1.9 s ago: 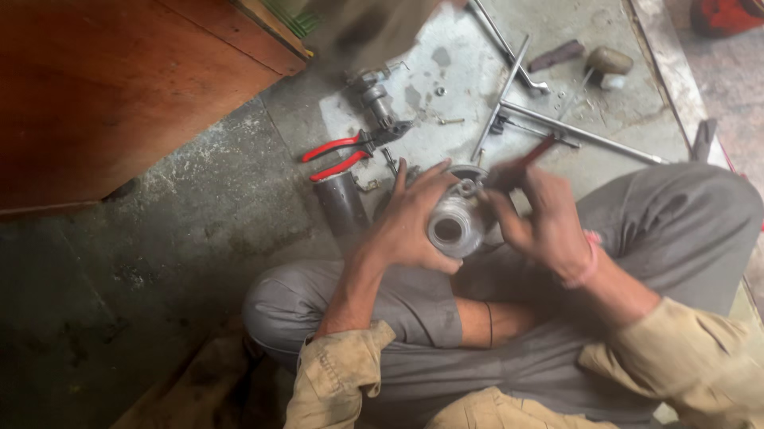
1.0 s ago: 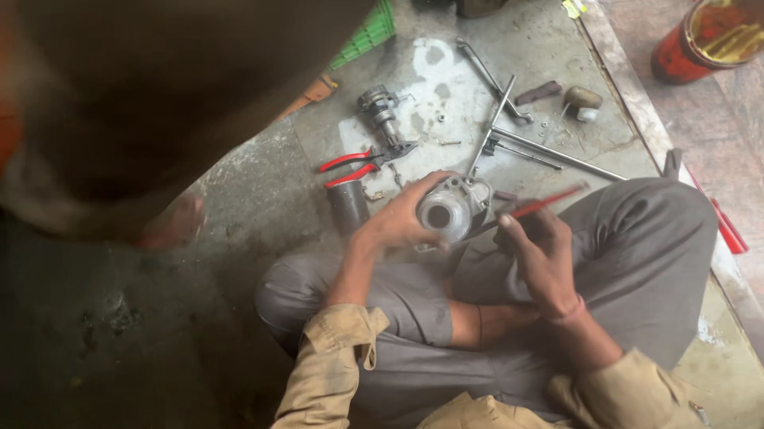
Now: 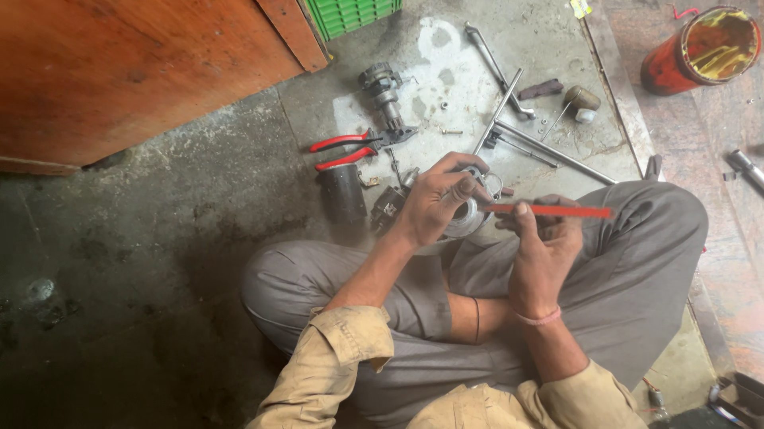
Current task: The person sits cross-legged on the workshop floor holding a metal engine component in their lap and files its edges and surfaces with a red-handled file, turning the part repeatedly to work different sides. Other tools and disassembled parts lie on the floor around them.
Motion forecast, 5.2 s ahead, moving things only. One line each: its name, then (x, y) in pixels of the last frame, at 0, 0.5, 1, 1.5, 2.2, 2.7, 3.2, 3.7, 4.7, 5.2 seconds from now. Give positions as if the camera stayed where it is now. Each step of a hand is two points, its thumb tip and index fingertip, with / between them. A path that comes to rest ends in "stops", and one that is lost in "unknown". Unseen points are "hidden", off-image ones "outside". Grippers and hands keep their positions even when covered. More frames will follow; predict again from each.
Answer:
silver metal motor housing: (469, 206) (474, 223) (482, 228) (473, 242) (476, 237) (472, 239) (478, 234) (477, 232) (477, 235) (490, 213)
flat red file: (547, 211) (562, 222) (548, 251) (558, 253) (543, 268) (555, 254) (550, 258) (545, 276) (555, 265) (542, 235)
left hand: (471, 182)/(486, 199) (476, 199)/(493, 213) (477, 207)/(493, 223) (474, 215)/(490, 232) (473, 213)/(490, 230) (476, 213)/(489, 227) (476, 209)/(490, 225) (474, 209)/(487, 224) (477, 207)/(488, 222) (496, 197)/(491, 179)
right hand: (521, 204)/(536, 200) (519, 221)/(545, 216) (507, 245)/(536, 237) (515, 247)/(534, 244) (509, 254)/(535, 253) (512, 246)/(531, 245) (508, 249)/(529, 248) (509, 257)/(534, 257) (519, 251)/(539, 251) (509, 235)/(535, 228)

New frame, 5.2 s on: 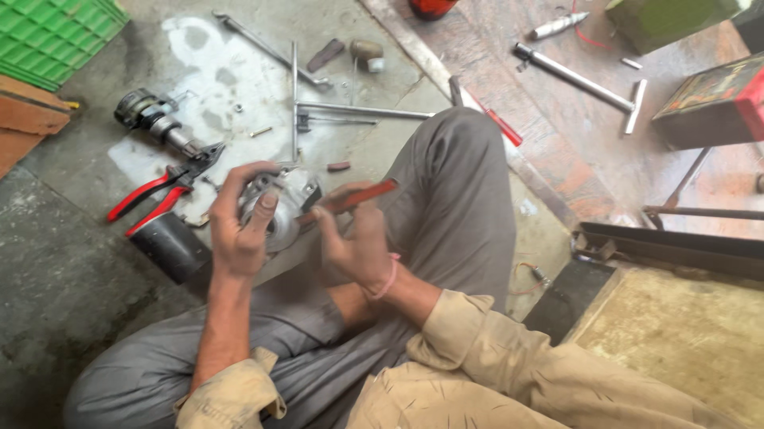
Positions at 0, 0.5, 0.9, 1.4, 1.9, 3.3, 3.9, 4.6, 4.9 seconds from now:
silver metal motor housing: (284, 209) (323, 213) (324, 253) (375, 230) (385, 218) (369, 234) stops
flat red file: (349, 201) (369, 137) (371, 184) (411, 169) (448, 125) (422, 155) (425, 169) (423, 164) (424, 162)
left hand: (271, 194)/(274, 173) (264, 213)/(293, 185) (261, 237)/(291, 199) (331, 204)/(341, 186) (373, 212)/(365, 179) (360, 215)/(365, 193) (353, 213)/(361, 193) (351, 216)/(360, 195) (356, 210)/(360, 192)
right hand: (323, 215)/(337, 198) (360, 126)/(348, 143) (348, 162)/(335, 175) (397, 149)/(366, 164) (414, 144)/(412, 141) (394, 202)/(397, 193) (393, 209)/(394, 201) stops

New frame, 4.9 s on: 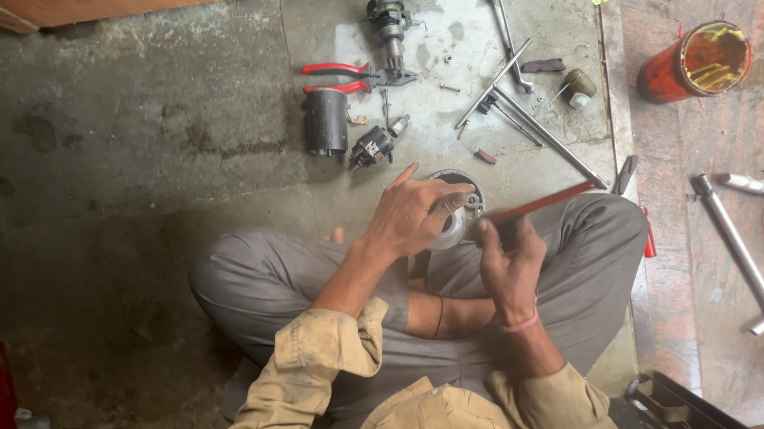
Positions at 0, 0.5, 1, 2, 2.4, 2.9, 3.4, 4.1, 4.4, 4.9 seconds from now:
flat red file: (540, 203) (549, 198) (544, 200) (552, 218) (555, 221) (551, 225) (528, 241) (546, 227) (546, 211) (543, 232)
left hand: (465, 196)/(469, 189) (473, 198)/(477, 191) (460, 260)/(470, 178) (446, 253)/(473, 195) stops
right hand: (483, 219)/(490, 214) (491, 219)/(497, 214) (488, 219)/(496, 211) (491, 227)/(495, 222) (491, 229)/(498, 222) (486, 236)/(494, 227) (476, 242)/(485, 235) (481, 238)/(486, 230) (483, 230)/(489, 223) (480, 234)/(488, 224)

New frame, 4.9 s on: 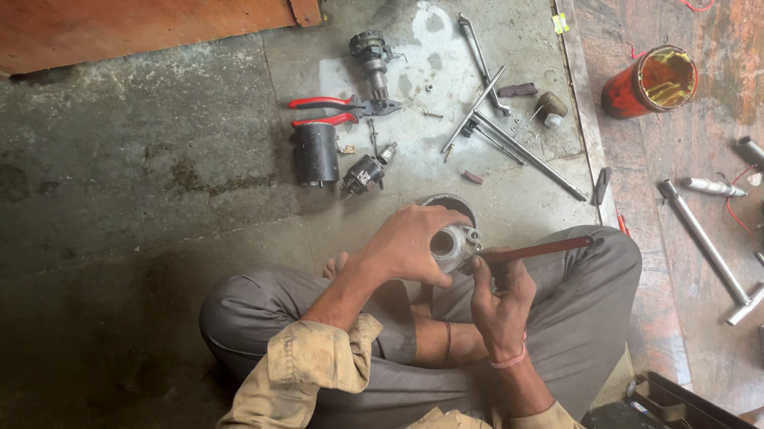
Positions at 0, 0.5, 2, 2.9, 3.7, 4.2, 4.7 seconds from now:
flat red file: (536, 250) (534, 232) (535, 251) (534, 240) (527, 243) (535, 242) (535, 235)

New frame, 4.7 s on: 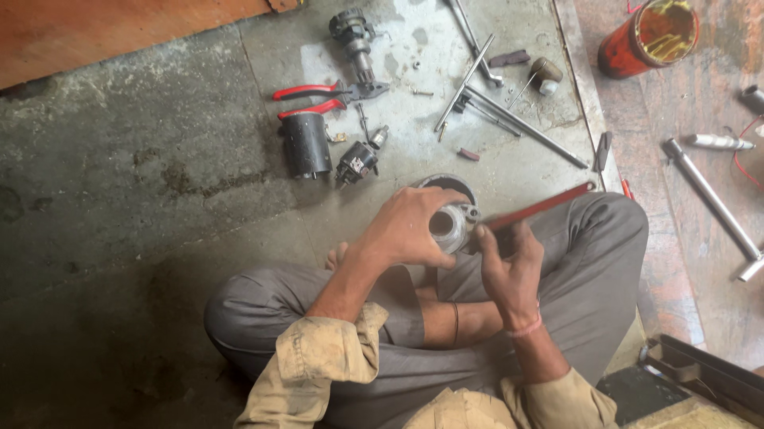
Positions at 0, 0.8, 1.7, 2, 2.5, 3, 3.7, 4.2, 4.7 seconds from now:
flat red file: (538, 207) (528, 186) (514, 176) (516, 195) (496, 180) (505, 178) (476, 280) (478, 289) (492, 294)
right hand: (481, 231)/(485, 223) (479, 223)/(480, 216) (474, 214)/(475, 210) (473, 224)/(476, 215) (468, 223)/(473, 213) (469, 217)/(472, 200) (465, 255)/(474, 220) (470, 270)/(464, 240) (461, 287)/(468, 251)

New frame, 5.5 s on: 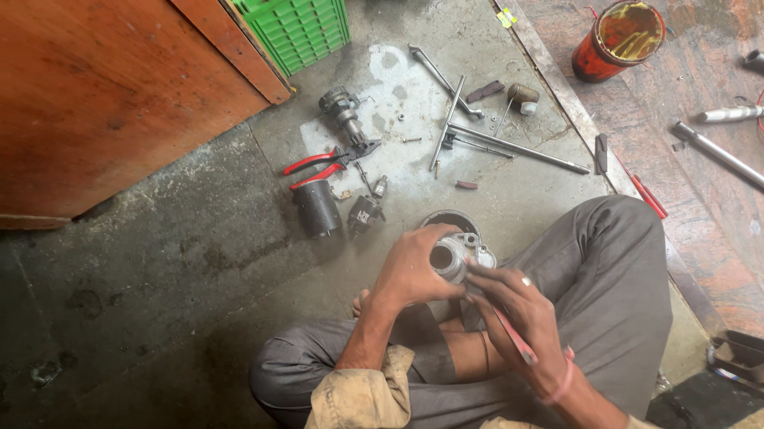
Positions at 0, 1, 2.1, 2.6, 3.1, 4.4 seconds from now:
flat red file: (504, 322) (530, 295) (526, 276) (514, 273) (519, 278) (522, 277)
right hand: (473, 299)/(468, 277) (489, 280)/(487, 264) (488, 262)/(479, 247) stops

